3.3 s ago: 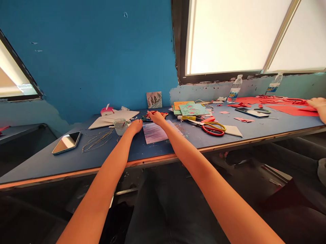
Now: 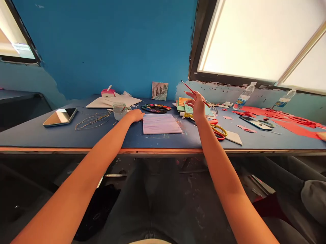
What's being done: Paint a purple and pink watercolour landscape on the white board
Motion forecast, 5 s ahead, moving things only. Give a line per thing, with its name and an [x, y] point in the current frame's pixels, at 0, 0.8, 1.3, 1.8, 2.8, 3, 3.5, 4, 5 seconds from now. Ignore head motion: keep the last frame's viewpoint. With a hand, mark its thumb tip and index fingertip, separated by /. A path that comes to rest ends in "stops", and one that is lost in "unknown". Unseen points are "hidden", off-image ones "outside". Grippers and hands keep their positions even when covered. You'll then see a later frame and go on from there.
red-handled paintbrush: [196, 95] [194, 103] [191, 104] [203, 102] [192, 103] [190, 102] [199, 102] [192, 104] [195, 103]
right hand: [196, 92]/[191, 93] [186, 93]/[190, 105] [184, 99]/[187, 108] [201, 91]/[194, 105] [184, 94]/[186, 108] [182, 96]/[186, 109] [194, 91]/[194, 106] [187, 93]/[186, 109] [192, 93]/[190, 107]

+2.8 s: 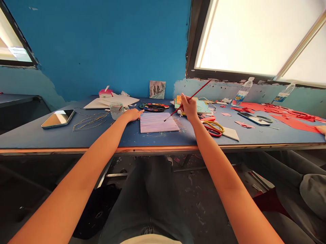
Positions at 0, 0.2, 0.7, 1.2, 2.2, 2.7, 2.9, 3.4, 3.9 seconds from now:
red-handled paintbrush: [188, 100] [186, 100] [195, 100] [188, 101] [191, 101] [194, 100] [195, 100] [188, 101] [194, 99]
right hand: [180, 92]/[183, 106] [178, 94]/[182, 107] [190, 89]/[190, 104] [183, 91]/[182, 107] [188, 90]/[186, 105] unknown

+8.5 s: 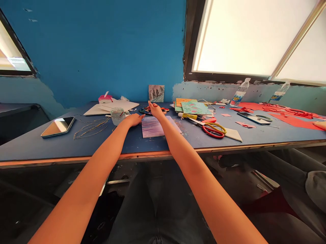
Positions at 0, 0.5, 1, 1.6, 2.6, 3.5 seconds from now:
red-handled paintbrush: [152, 106] [152, 107] [153, 108] [151, 109] [169, 99] [167, 105]
right hand: [148, 101]/[147, 110] [149, 101]/[148, 110] [147, 104]/[147, 111] [147, 108]/[147, 112] [161, 94]/[160, 99] [149, 98]/[152, 116]

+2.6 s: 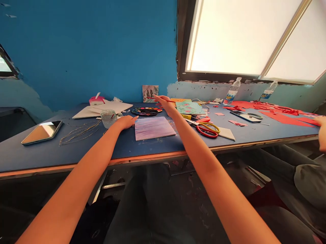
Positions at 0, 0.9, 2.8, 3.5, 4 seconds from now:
red-handled paintbrush: [162, 100] [159, 106] [157, 107] [159, 90] [158, 108]
right hand: [154, 95]/[153, 101] [140, 100]/[144, 118] [132, 121]/[143, 128] [161, 113]/[165, 115] [131, 117]/[142, 127]

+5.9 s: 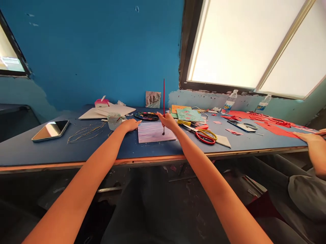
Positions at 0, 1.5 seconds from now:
red-handled paintbrush: [164, 107] [186, 106]
right hand: [156, 112]/[162, 124] [170, 113]/[177, 125]

